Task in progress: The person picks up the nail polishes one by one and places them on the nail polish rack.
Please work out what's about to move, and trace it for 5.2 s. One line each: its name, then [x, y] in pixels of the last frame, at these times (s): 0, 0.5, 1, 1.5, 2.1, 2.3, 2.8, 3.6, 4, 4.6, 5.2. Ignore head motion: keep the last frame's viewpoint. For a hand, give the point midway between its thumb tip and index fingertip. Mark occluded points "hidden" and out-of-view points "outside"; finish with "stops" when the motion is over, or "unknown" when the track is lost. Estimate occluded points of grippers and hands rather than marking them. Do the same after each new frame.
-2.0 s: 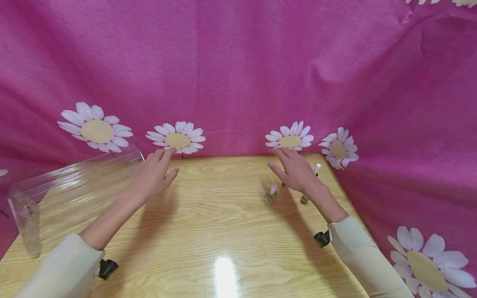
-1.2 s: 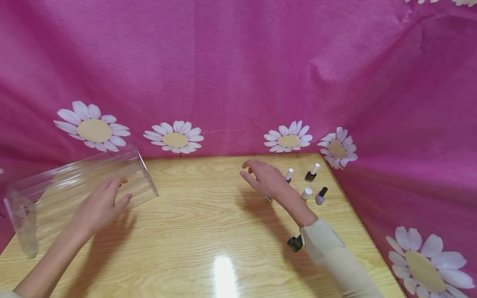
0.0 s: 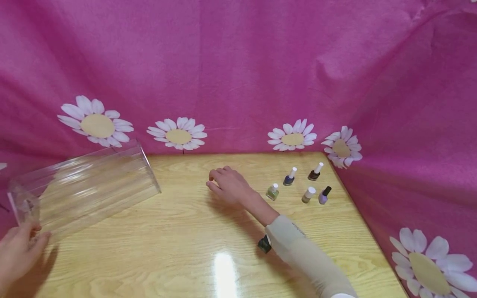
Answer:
clear acrylic nail polish rack: [83, 190] [83, 190] [83, 190] [83, 190] [83, 190] [83, 190] [83, 190] [83, 190] [88, 187] [89, 186] [101, 183]
left hand: [56, 224] [41, 232] [34, 235] [42, 240] [40, 236] [41, 236] [44, 235] [39, 229] [40, 230] [43, 231] [57, 225]
right hand: [214, 181] [196, 181] [180, 181] [170, 184] [166, 184] [165, 184] [166, 184] [164, 181] [164, 180] [167, 179] [177, 175]

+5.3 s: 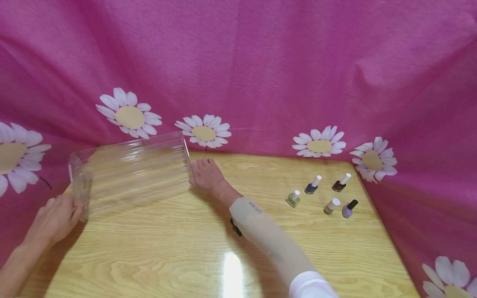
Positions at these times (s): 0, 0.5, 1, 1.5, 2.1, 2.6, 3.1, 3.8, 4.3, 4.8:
clear acrylic nail polish rack: [132, 173] [142, 173] [157, 171] [175, 172] [193, 170] [202, 172] [209, 173] [212, 174] stops
left hand: [90, 207] [98, 203] [110, 198] [128, 195] [146, 191] [157, 189] [164, 189] [167, 188] stops
right hand: [200, 171] [210, 174] [223, 177] [238, 183] [254, 186] [261, 189] [267, 191] stops

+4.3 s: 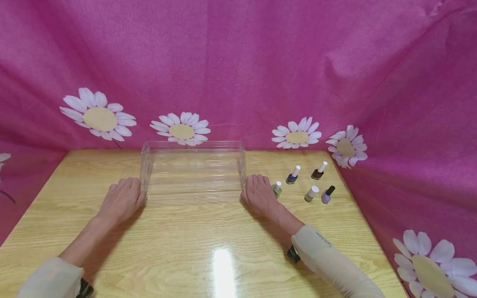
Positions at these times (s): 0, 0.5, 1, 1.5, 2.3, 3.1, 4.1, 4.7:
light green nail polish with white cap: [277, 189] [277, 189] [277, 189] [277, 189] [277, 189] [277, 189] [272, 190] [265, 188]
right hand: [251, 185] [251, 185] [253, 185] [255, 183] [268, 174] [278, 183] [275, 187] [269, 184]

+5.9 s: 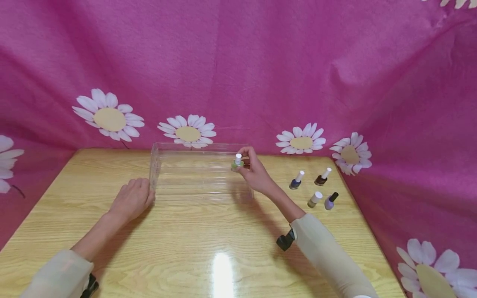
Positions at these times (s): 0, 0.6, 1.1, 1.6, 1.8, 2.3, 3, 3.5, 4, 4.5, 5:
light green nail polish with white cap: [237, 163] [211, 155] [193, 150] [182, 145] [179, 145] [175, 145] [171, 143] [173, 145] stops
right hand: [239, 160] [216, 153] [198, 147] [188, 143] [186, 143] [181, 142] [178, 141] [180, 142] [180, 145] [180, 145] [185, 142]

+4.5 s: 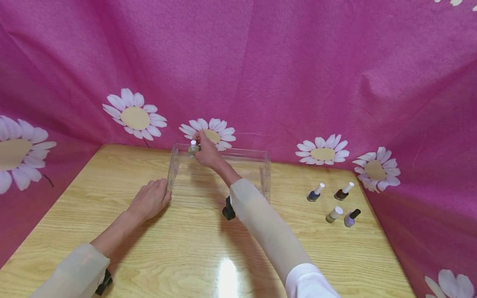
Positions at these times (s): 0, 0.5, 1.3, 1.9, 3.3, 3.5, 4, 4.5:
right hand: [199, 147] [205, 144] [237, 147] [281, 164] [330, 192] [330, 195] [331, 199] [330, 203]

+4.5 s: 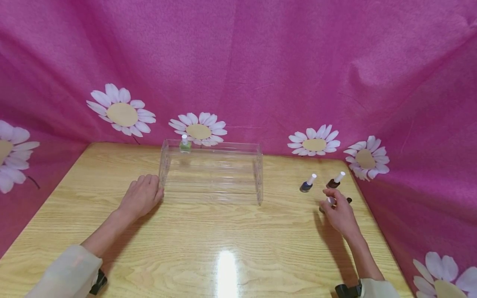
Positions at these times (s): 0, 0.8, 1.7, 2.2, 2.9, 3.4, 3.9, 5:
beige nail polish with wide white cap: [326, 204] [326, 205] [317, 178] [297, 159] [256, 142] [235, 140] [222, 137] [212, 138]
right hand: [322, 194] [321, 202] [311, 174] [293, 157] [256, 143] [237, 141] [224, 137] [215, 138]

